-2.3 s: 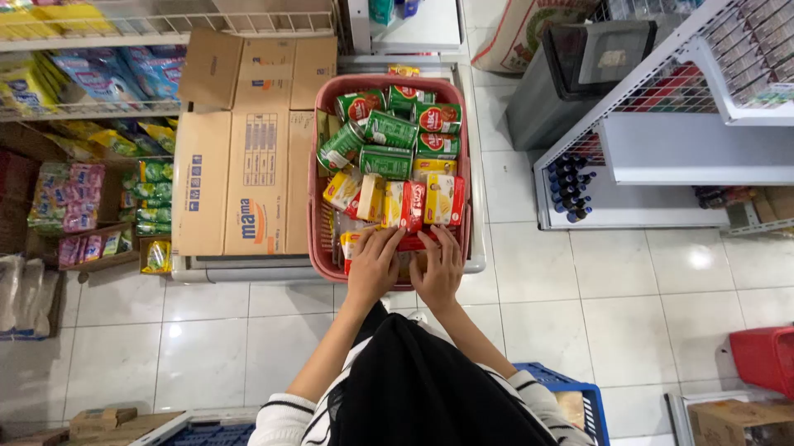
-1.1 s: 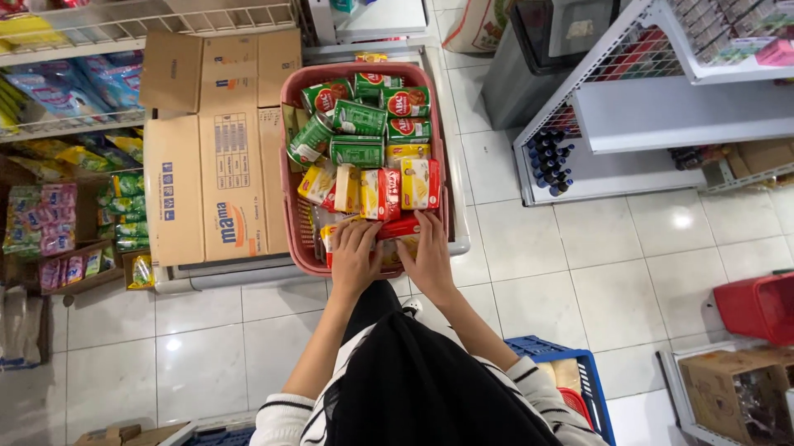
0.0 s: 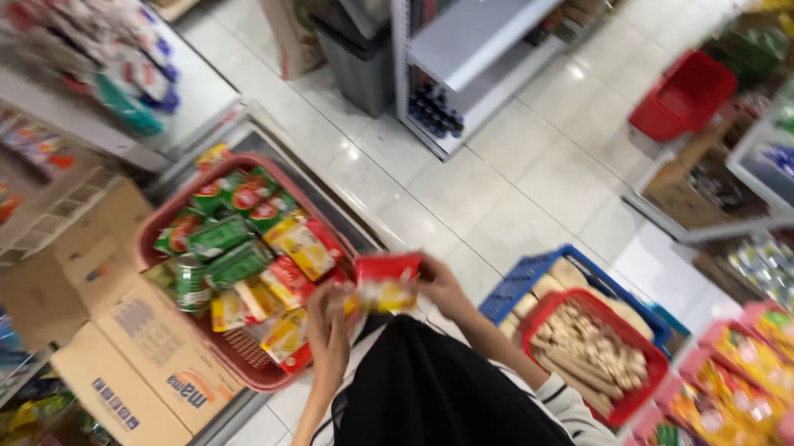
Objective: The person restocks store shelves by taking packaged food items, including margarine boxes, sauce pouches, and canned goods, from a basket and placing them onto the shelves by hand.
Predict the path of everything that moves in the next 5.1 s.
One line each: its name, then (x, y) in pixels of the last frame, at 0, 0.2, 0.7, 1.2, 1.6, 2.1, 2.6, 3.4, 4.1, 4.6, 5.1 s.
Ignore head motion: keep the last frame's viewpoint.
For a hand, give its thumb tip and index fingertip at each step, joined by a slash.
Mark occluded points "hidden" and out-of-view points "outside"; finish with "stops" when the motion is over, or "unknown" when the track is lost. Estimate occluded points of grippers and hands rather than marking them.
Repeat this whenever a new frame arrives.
yellow and red margarine box: (387, 281) (466, 244) (558, 206) (574, 99) (698, 38) outside outside hidden hidden hidden hidden
left hand: (338, 309)/(333, 289) (434, 253)/(439, 228) (546, 194)/(547, 188) (558, 88)/(559, 92) (675, 38)/(675, 40) outside outside outside outside (744, 80)/(769, 95) (618, 58)/(617, 77)
right hand: (402, 280)/(399, 261) (478, 263)/(486, 245) (561, 222)/(601, 188) (587, 88)/(615, 64) (715, 44)/(720, 45) outside outside outside outside (740, 76)/(749, 88) (609, 38)/(610, 44)

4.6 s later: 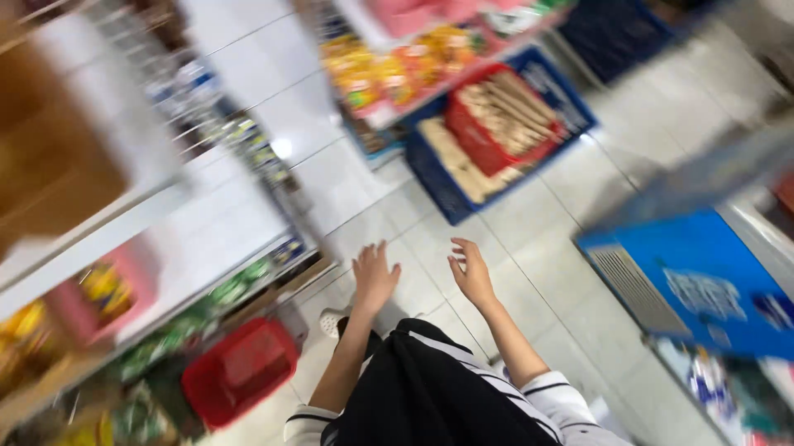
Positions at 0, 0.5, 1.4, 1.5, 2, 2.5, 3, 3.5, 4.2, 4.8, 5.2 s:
yellow and red margarine box: outside outside outside outside outside (775, 256) (634, 234) (515, 306) (427, 313) (361, 310) (294, 318)
left hand: (398, 265)/(381, 239) (574, 324)/(582, 302) outside outside outside outside (734, 214)/(751, 200) (532, 335)/(543, 304) (448, 357)/(436, 354) (373, 343)/(351, 348) (287, 343)/(264, 339)
right hand: (450, 258)/(453, 241) (625, 340)/(630, 331) outside outside outside outside (783, 210)/(773, 188) (600, 372)/(574, 334) (459, 324)/(446, 324) (379, 322)/(358, 312) (303, 330)/(284, 315)

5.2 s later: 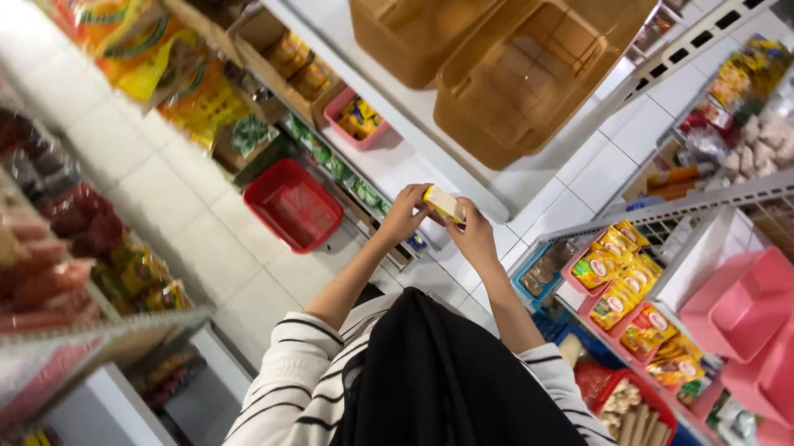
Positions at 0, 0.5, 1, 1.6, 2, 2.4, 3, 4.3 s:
yellow and red margarine box: (444, 207) (439, 157) hidden hidden hidden (404, 110) stops
left hand: (431, 206)/(431, 184) (400, 186)/(409, 177) (389, 194)/(401, 187) (389, 191)/(403, 182) (391, 202)/(400, 185) (431, 336)/(446, 333) outside outside
right hand: (446, 218)/(459, 196) (448, 166)/(456, 160) (450, 103)/(460, 96) (448, 116)/(458, 125) (440, 265)/(466, 260) (457, 394)/(478, 406) outside outside

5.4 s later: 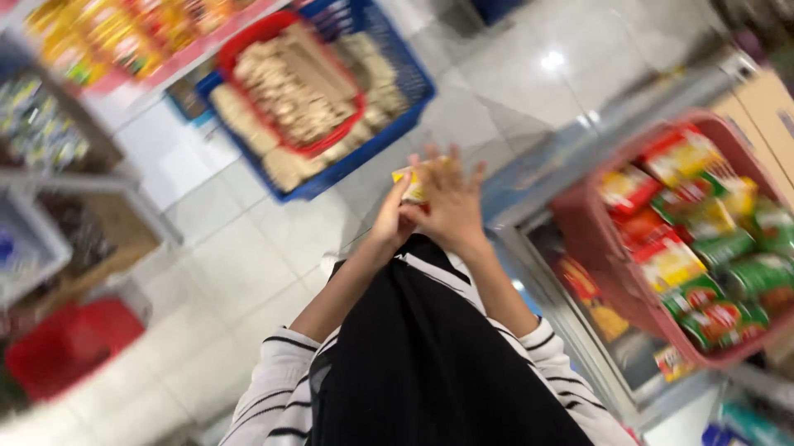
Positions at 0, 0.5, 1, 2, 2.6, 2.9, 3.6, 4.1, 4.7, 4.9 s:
yellow and red margarine box: (419, 183) (136, 311) outside outside outside outside outside outside outside outside
left hand: (403, 175)/(429, 170) (199, 276)/(216, 247) (59, 372)/(67, 353) outside outside outside outside outside outside outside
right hand: (399, 207)/(416, 156) (217, 318)/(173, 287) (88, 313)/(89, 305) outside outside outside outside outside outside (27, 307)/(26, 293)

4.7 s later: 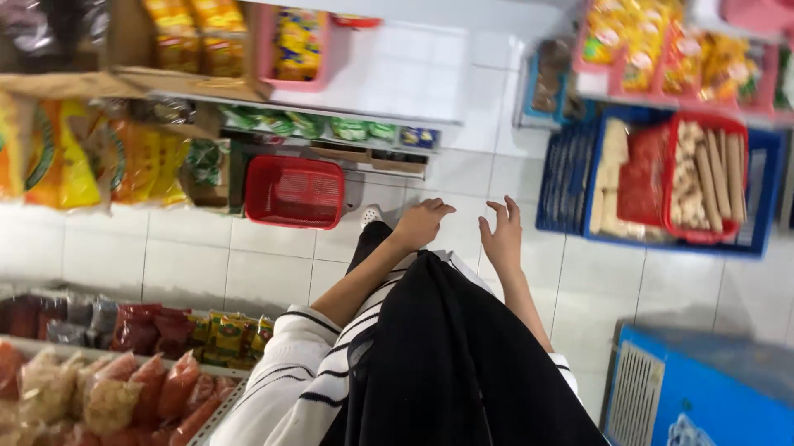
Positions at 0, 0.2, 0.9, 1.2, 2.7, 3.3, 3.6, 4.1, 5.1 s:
yellow margarine box with red lid: hidden hidden hidden hidden outside outside outside outside (744, 323)
left hand: (436, 225)/(452, 212) (482, 244)/(497, 236) (601, 349)/(614, 351) (683, 386)/(694, 391) outside outside outside outside (734, 307)/(729, 297)
right hand: (482, 220)/(490, 204) (522, 257)/(532, 246) (631, 392)/(645, 390) (730, 443)/(747, 445) outside outside outside outside (793, 351)/outside

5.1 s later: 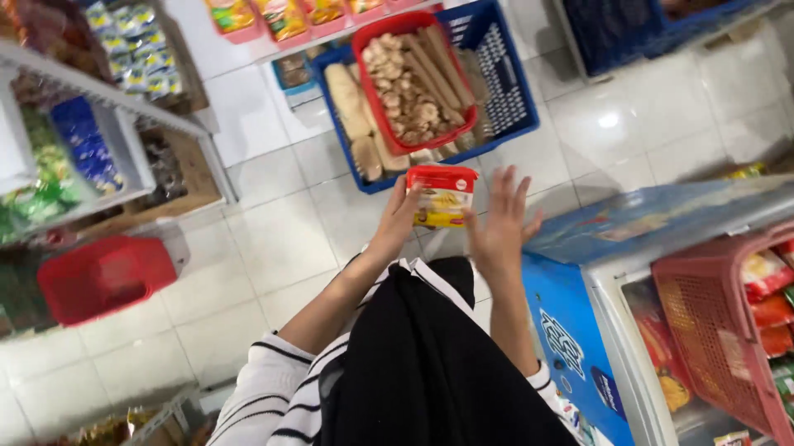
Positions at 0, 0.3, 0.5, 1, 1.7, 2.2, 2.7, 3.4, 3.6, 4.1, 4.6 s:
yellow margarine box with red lid: (440, 196) (361, 169) (286, 155) (110, 139) (5, 91) hidden hidden hidden hidden hidden hidden
left hand: (417, 182)/(425, 173) (329, 169)/(327, 153) (266, 165)/(268, 150) (135, 152)/(80, 116) outside outside outside outside (67, 122)/(76, 103) (262, 208)/(280, 192) (335, 244)/(350, 234)
right hand: (461, 207)/(500, 170) (381, 189)/(398, 149) (301, 174)/(307, 143) (118, 143)/(106, 118) (28, 97)/(31, 76) outside outside (76, 113)/(82, 99) (169, 151)/(175, 139) (315, 240)/(322, 229) (360, 286)/(367, 277)

